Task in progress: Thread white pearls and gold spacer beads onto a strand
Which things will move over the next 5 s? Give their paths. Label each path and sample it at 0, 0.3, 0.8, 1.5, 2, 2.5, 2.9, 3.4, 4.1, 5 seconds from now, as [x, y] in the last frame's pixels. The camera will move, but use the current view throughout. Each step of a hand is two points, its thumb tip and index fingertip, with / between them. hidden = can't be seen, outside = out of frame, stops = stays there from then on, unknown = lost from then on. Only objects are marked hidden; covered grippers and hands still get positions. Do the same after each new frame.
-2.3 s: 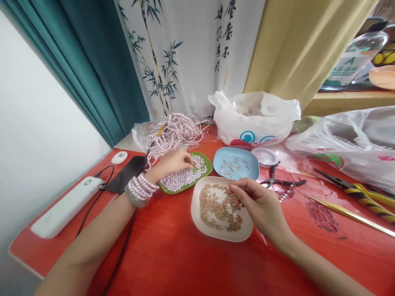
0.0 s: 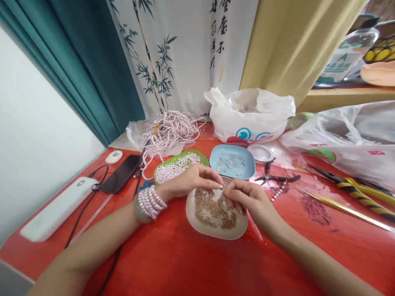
pearl and gold bead strand: [280, 191] [282, 192] [289, 219] [298, 206] [306, 204] [331, 200] [283, 166] [246, 155] [231, 147] [234, 146]
left hand: [222, 187]/[223, 185] [224, 183]/[226, 184] [263, 179]/[266, 180] [233, 175]/[230, 178] [296, 151]/[297, 141] [339, 173]/[337, 177] [280, 135]/[284, 138] [242, 129]/[239, 131] [226, 123]/[222, 127] [227, 127]/[223, 131]
right hand: [226, 192]/[229, 200] [227, 189]/[221, 191] [258, 190]/[250, 194] [285, 175]/[286, 179] [360, 96]/[358, 103] outside [291, 148]/[270, 158] [257, 170]/[245, 170] [239, 164]/[233, 168] [246, 162]/[238, 165]

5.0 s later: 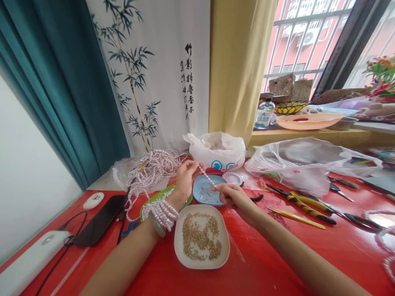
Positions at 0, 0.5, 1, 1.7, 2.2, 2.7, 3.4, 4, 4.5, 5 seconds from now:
pearl and gold bead strand: [207, 177] [211, 177] [212, 177] [214, 177] [216, 179] [218, 180] [220, 181] [221, 181] [218, 185] [239, 194]
left hand: [200, 162]/[198, 165] [204, 164]/[203, 166] [205, 165]/[205, 167] [209, 168]/[208, 170] [214, 169]/[212, 173] [217, 171]/[215, 175] [219, 173]/[218, 178] [220, 175]/[219, 179] [219, 177]/[219, 180] [240, 196]/[238, 196]
right hand: [217, 188]/[213, 192] [222, 188]/[216, 192] [224, 186]/[218, 192] [223, 185]/[223, 194] [224, 186]/[223, 194] [226, 187]/[225, 194] [224, 186]/[223, 194] [221, 183]/[225, 197] [218, 181]/[225, 201] [232, 172]/[228, 175]

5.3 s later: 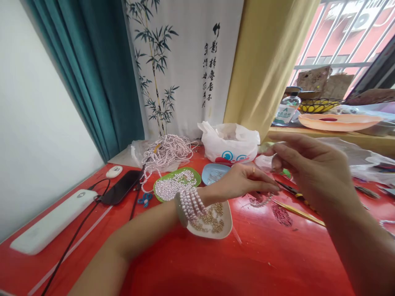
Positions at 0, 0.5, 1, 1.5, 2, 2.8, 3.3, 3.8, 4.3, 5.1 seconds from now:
pearl and gold bead strand: [262, 201] [260, 227] [267, 226] [268, 229] [263, 223] [252, 196] stops
left hand: [282, 192]/[281, 193] [211, 199]/[215, 198] [203, 204]/[204, 208] [218, 199]/[216, 198] [220, 197]/[217, 191] [218, 191]/[216, 191] [216, 192]/[213, 192] [212, 188]/[211, 188] [207, 186]/[209, 184] [210, 187]/[211, 181]
right hand: [274, 145]/[269, 138] [226, 189]/[228, 193] [237, 180]/[238, 184] [248, 171]/[243, 167] [240, 169]/[237, 169] [246, 183]/[241, 182] [218, 201]/[213, 200] [217, 198]/[217, 205] [217, 201]/[218, 207] [216, 196]/[215, 203]

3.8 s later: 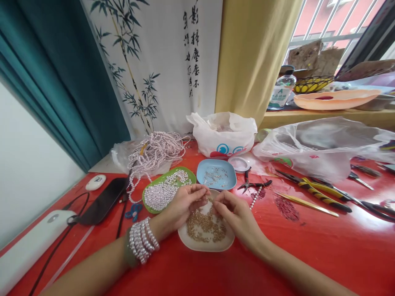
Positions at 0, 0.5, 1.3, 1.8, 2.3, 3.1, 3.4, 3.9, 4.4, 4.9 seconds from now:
left hand: [209, 191]/[208, 191] [204, 189]/[205, 187] [207, 189]/[207, 182] [178, 174]/[183, 172] [178, 184]/[180, 183] [210, 192]/[208, 189] [207, 188]/[205, 183] [205, 186]/[203, 181] [207, 190]/[204, 184] [213, 196]/[211, 196]
right hand: [216, 202]/[217, 211] [216, 206]/[218, 213] [214, 199]/[215, 208] [221, 194]/[220, 201] [224, 194]/[222, 202] [218, 206]/[216, 213] [217, 204]/[214, 210] [217, 204]/[213, 210] [216, 202]/[213, 210] [220, 196]/[216, 207]

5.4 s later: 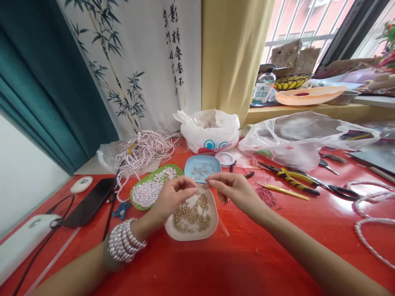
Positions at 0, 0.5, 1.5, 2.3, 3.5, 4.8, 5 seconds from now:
pearl and gold bead strand: [246, 174] [239, 181] [239, 208] [242, 188] [239, 186] [235, 185] [236, 185]
left hand: [197, 189]/[195, 189] [191, 183]/[191, 184] [188, 200]/[189, 206] [193, 188]/[192, 187] [194, 189]/[193, 187] [162, 174]/[164, 174] [163, 175]/[164, 176]
right hand: [209, 182]/[205, 186] [206, 196]/[204, 199] [215, 179]/[213, 182] [201, 199]/[198, 203] [200, 200]/[198, 205] [196, 193]/[198, 201] [196, 194]/[198, 201]

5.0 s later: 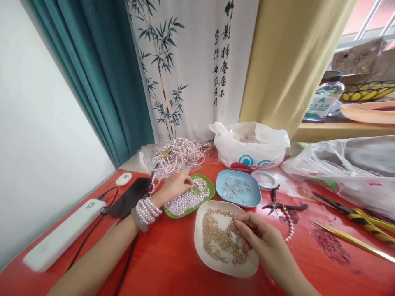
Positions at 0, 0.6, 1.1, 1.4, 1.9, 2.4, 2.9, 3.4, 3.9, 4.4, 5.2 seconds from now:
pearl and gold bead strand: [291, 223] [292, 223] [292, 223] [292, 224] [292, 224] [292, 225] [292, 223] [293, 226] [292, 225] [301, 222] [320, 243]
white pearl: hidden [223, 199] [228, 210] [229, 209] [229, 208] [229, 210] [229, 209] [230, 212] [232, 218] hidden hidden
left hand: [193, 187]/[194, 187] [224, 201]/[221, 198] [232, 213]/[227, 209] [232, 211]/[227, 208] [230, 209]/[228, 205] [233, 209]/[228, 209] [232, 212]/[227, 209] [231, 213]/[227, 211] [235, 222]/[232, 218] [251, 209]/[246, 213] [231, 172]/[231, 173]
right hand: [234, 219]/[235, 228] [236, 222]/[237, 231] [234, 227]/[235, 236] [234, 228]/[235, 236] [234, 227]/[235, 236] [234, 228]/[235, 236] [234, 229]/[235, 237] [234, 229]/[235, 237] [232, 224]/[231, 232] [244, 213]/[245, 226] [311, 229]/[322, 255]

